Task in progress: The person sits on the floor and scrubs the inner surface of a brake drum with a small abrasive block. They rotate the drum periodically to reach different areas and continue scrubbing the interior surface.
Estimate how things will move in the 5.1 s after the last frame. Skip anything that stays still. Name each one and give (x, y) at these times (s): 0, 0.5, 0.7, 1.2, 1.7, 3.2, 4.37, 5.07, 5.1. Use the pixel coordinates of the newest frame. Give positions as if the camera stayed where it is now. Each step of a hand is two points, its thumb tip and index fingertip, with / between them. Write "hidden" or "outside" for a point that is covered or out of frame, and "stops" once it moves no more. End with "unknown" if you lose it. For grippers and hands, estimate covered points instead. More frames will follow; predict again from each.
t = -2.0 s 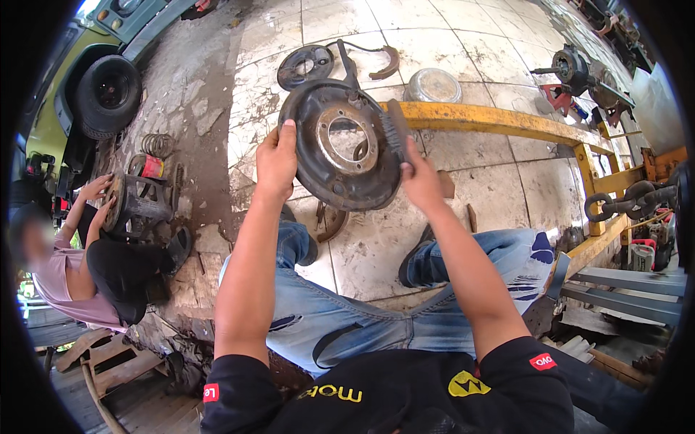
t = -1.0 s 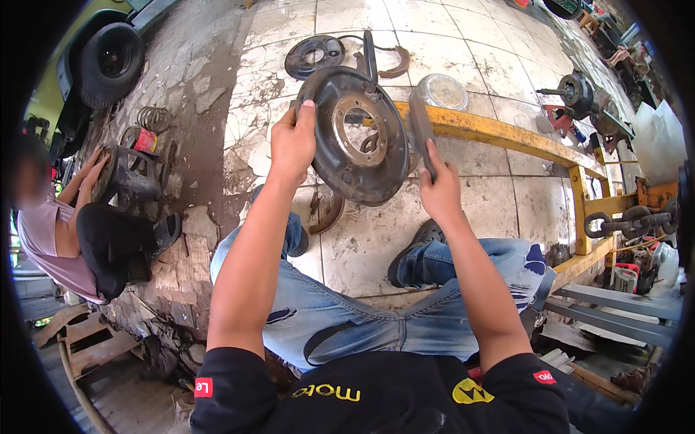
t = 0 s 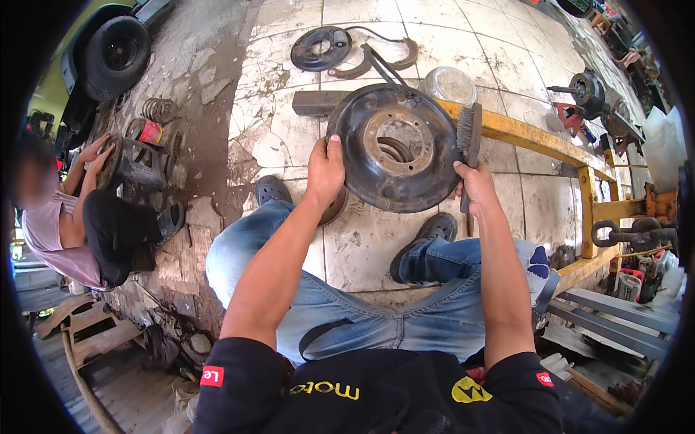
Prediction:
black round brake backing plate (drum): (395, 146) (390, 161) (387, 161) (385, 162) (384, 162) (386, 159) (389, 155) stops
wire brush with wooden handle: (471, 150) (461, 162) (458, 163) (456, 166) (452, 168) (376, 148) (450, 144) (442, 114) (445, 111)
left hand: (335, 136)/(339, 146) (335, 154)/(334, 162) (334, 157)/(328, 165) (329, 151)/(329, 159) (325, 152)/(325, 159) (327, 144)/(328, 157) (332, 141)/(329, 152) (336, 139)/(332, 151) (340, 138)/(335, 151)
right hand: (456, 161)/(456, 163) (446, 174)/(448, 175) (443, 174)/(445, 174) (441, 180)/(443, 181) (438, 182)/(439, 181) (406, 170)/(404, 141) (455, 179)/(461, 145) (445, 154)/(459, 126) (446, 135)/(460, 110)

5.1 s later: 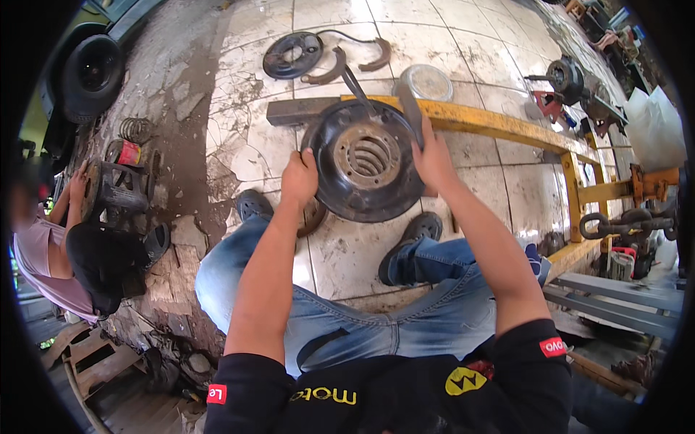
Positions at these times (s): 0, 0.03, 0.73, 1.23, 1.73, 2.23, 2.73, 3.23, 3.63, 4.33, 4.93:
wire brush with wooden handle: (412, 113) (415, 110) (453, 147) hidden hidden hidden hidden hidden hidden (399, 227) (399, 227)
small brown abrasive pad: (430, 191) (430, 191) (430, 191) (432, 165) (432, 144) (425, 139) (433, 138) (434, 137) (437, 138) (381, 159) (381, 172)
left hand: (306, 150)/(303, 162) (309, 148)/(306, 161) (300, 144)/(300, 160) (300, 159)/(295, 172) (300, 155)/(300, 173) (296, 147)/(301, 160) (299, 163)/(303, 176) (305, 157)/(306, 173) (305, 160)/(305, 173) (314, 149)/(309, 161) (313, 152)/(306, 164)
right hand: (419, 153)/(430, 123) (417, 134)/(430, 106) (447, 155)/(455, 147) (418, 189)/(427, 179) (425, 153)/(424, 157) (420, 140)/(415, 139) (425, 141)/(422, 140) (426, 140)/(424, 139) (427, 141)/(425, 139) (393, 166)/(398, 148) (369, 206)/(378, 173)

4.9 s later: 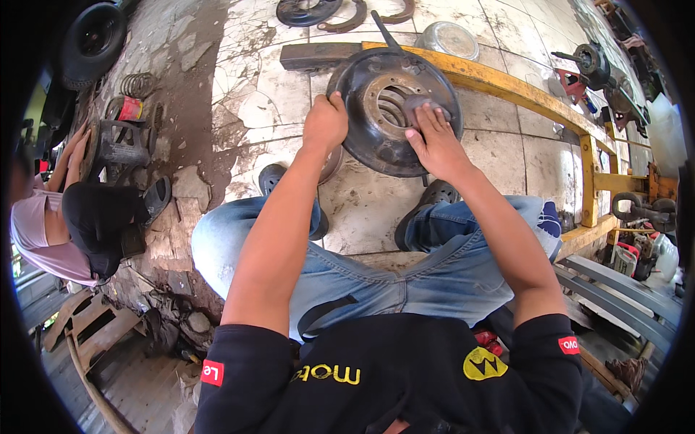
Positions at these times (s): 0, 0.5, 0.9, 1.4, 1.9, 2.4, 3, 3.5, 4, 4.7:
small brown abrasive pad: (421, 111) (422, 112) (411, 116) (396, 125) (377, 125) (373, 101) (404, 82) (389, 85) (378, 105) (379, 103)
right hand: (394, 153)/(405, 120) (390, 145)/(416, 115) (386, 160)/(404, 124) (381, 171)/(394, 134) (361, 171)/(369, 131) (362, 131)/(370, 101) (374, 106)/(395, 82) (372, 110)/(383, 85) (364, 128)/(377, 95) (372, 125)/(379, 92)

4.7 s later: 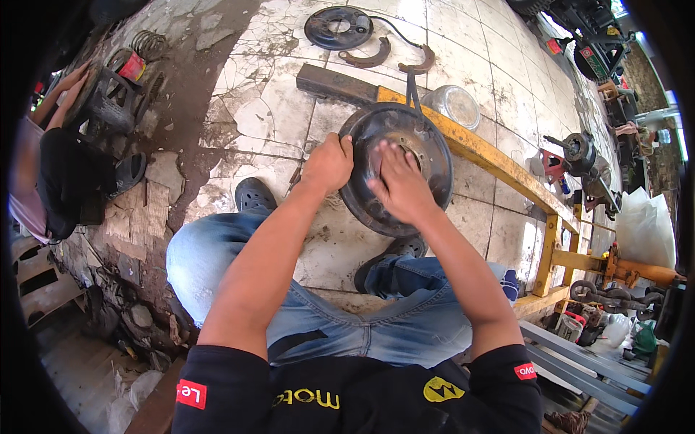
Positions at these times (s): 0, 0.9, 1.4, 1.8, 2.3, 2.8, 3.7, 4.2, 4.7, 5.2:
small brown abrasive pad: (383, 155) (423, 171) (413, 191) (424, 186) (420, 180) (391, 195) (379, 167) (400, 147) (403, 150) (414, 142)
right hand: (371, 175)/(385, 143) (392, 190)/(422, 169) (390, 211)/(409, 181) (387, 210)/(411, 181) (388, 208)/(408, 179) (367, 229)/(386, 192) (355, 201)/(367, 166) (365, 172)/(383, 144) (402, 169)/(403, 163) (398, 161)/(409, 141)

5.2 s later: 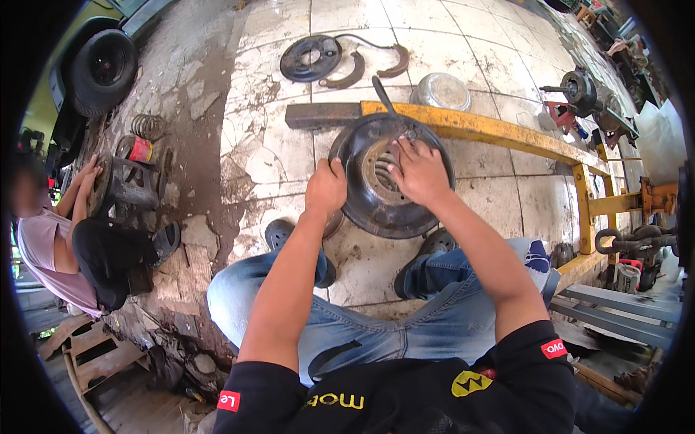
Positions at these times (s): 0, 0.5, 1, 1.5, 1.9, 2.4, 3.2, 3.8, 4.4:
small brown abrasive pad: (404, 143) (398, 143) (403, 143) (397, 146) (391, 145) (373, 158) (380, 193) (412, 185) (406, 196)
right hand: (395, 167)/(399, 144) (379, 165)/(394, 142) (373, 164)/(394, 140) (376, 166)/(397, 142) (372, 166)/(388, 142) (360, 180)/(372, 151) (379, 224)/(376, 188) (391, 216)/(409, 179) (394, 233)/(399, 197)

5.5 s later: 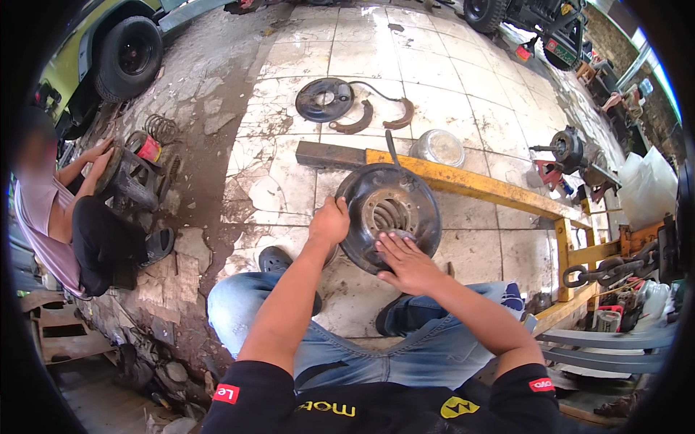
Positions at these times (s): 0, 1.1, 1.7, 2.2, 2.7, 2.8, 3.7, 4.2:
small brown abrasive pad: (395, 239) (413, 226) (389, 196) (394, 191) (392, 190) (383, 199) (367, 215) (386, 244)
right hand: (380, 275)/(380, 243) (393, 240)/(407, 212) (364, 221)/(377, 196) (370, 209)/(386, 189) (369, 207)/(387, 186) (365, 214)/(382, 192) (353, 245)/(357, 218) (376, 273)/(379, 241)

